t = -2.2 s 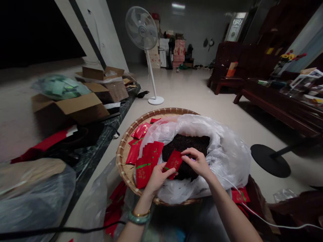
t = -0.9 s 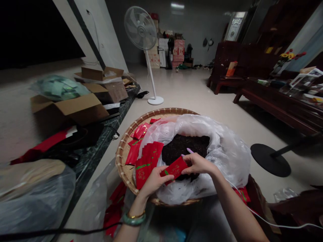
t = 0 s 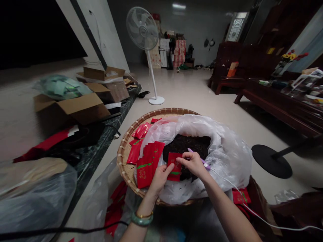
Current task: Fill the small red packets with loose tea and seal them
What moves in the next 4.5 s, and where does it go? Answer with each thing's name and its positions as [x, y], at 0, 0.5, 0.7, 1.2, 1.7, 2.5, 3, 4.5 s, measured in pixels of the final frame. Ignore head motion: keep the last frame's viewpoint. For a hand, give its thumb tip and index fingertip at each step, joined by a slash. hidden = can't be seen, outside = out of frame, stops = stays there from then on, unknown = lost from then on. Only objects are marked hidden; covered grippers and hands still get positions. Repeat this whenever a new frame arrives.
purple handheld heat sealer: [197, 158] [197, 158] [194, 158] [193, 158] [189, 158] [190, 159] [190, 159] [198, 161]
left hand: [175, 165]/[177, 167] [177, 166]/[175, 164] [175, 166]/[174, 164] [179, 169]/[176, 166] [174, 163]/[177, 170] [173, 165]/[173, 175] [173, 165]/[172, 175] unknown
right hand: [175, 158]/[181, 165] [183, 157]/[183, 154] [194, 162]/[193, 152] [193, 161]/[190, 152] [188, 160]/[184, 156] [189, 163]/[185, 157] [192, 161]/[187, 156] [169, 156]/[163, 154]

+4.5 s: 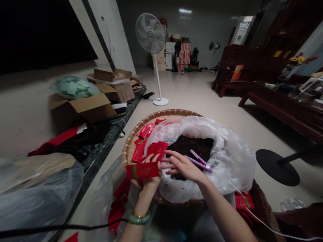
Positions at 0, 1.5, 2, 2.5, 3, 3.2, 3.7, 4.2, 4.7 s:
red tea packet with green stripe: hidden [180, 164] [180, 163] [181, 164] [180, 165] [180, 165] [181, 169] [181, 168] [173, 164]
right hand: [173, 156]/[168, 154] [189, 157]/[188, 152] [190, 158]/[189, 150] [191, 158]/[190, 150] [190, 157]/[189, 158] [190, 160]/[189, 162] [186, 168]/[180, 169] [184, 165]/[178, 171] [189, 163]/[184, 160]

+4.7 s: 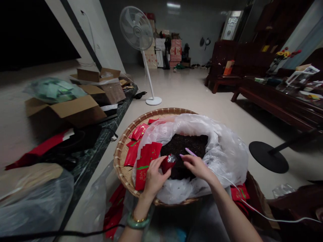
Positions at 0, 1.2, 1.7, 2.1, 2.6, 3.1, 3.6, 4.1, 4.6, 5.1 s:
red tea packet with green stripe: [168, 164] [165, 163] [165, 163] [171, 163] [170, 163] [169, 163] [170, 163] [172, 162] [173, 161] [174, 169]
left hand: [168, 167]/[166, 157] [164, 166]/[162, 156] [165, 166]/[163, 156] [170, 166]/[170, 155] [170, 166]/[169, 155] [169, 166]/[168, 155] [170, 166]/[170, 156] [172, 166]/[170, 157] [173, 167]/[172, 164] [174, 166]/[174, 162]
right hand: [184, 162]/[179, 158] [176, 179]/[170, 174] [179, 168]/[175, 165] [182, 157]/[176, 153] [182, 159]/[178, 158] [184, 173]/[179, 172] [177, 156]/[174, 152] [179, 162]/[177, 164] [180, 157]/[183, 160] [179, 161]/[180, 156]

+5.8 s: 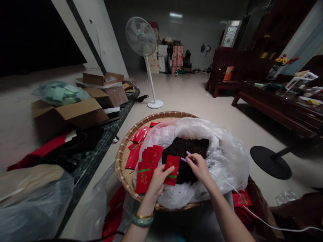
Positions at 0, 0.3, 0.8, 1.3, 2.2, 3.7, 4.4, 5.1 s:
red tea packet with green stripe: [172, 169] [171, 168] [176, 173] [176, 170] [175, 169] [174, 167] [181, 173] hidden
left hand: [175, 167]/[174, 165] [176, 168]/[174, 164] [181, 173]/[179, 168] [173, 166]/[176, 167] [170, 169]/[169, 170] [168, 168]/[168, 170] [175, 171]/[174, 174] [154, 166]/[153, 160]
right hand: [186, 160]/[186, 160] [194, 165]/[193, 157] [191, 169]/[187, 160] [189, 163]/[185, 160] [190, 163]/[186, 160] [196, 160]/[196, 155] [189, 157]/[188, 163] [180, 160]/[178, 160]

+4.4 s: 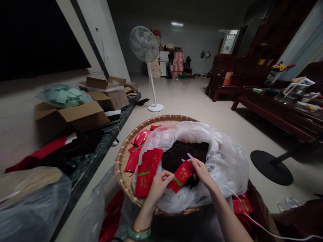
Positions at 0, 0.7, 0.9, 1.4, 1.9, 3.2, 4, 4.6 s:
red tea packet with green stripe: [143, 181] hidden hidden hidden [181, 173] stops
left hand: [174, 175]/[174, 177] [153, 170]/[153, 163] [150, 170]/[144, 164] [145, 169]/[146, 168] [170, 178]/[178, 177] [175, 173]/[175, 170] [172, 172]/[174, 170] [168, 170]/[170, 166]
right hand: [189, 161]/[188, 167] [179, 163]/[177, 163] [179, 167]/[179, 167] [181, 167]/[180, 167] [182, 169]/[182, 157] [186, 168]/[184, 158] [186, 167]/[185, 170] [184, 169]/[179, 173]

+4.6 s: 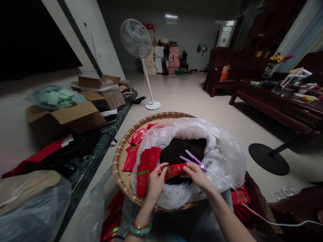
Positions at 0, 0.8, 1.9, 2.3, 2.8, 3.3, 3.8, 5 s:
red tea packet with green stripe: [176, 171] [171, 169] [166, 166] [168, 166] [170, 167] [168, 166] [171, 168] [171, 172]
left hand: [166, 167]/[168, 164] [170, 173]/[171, 162] [166, 169]/[163, 160] [169, 169]/[167, 160] [172, 169]/[170, 159] [171, 168]/[167, 158] [172, 171]/[169, 159] [170, 174]/[169, 171]
right hand: [182, 165]/[177, 170] [181, 163]/[174, 162] [179, 175]/[172, 170] [182, 167]/[179, 162] [180, 162]/[173, 155] [180, 160]/[178, 158] [178, 169]/[174, 163] [182, 170]/[184, 168]

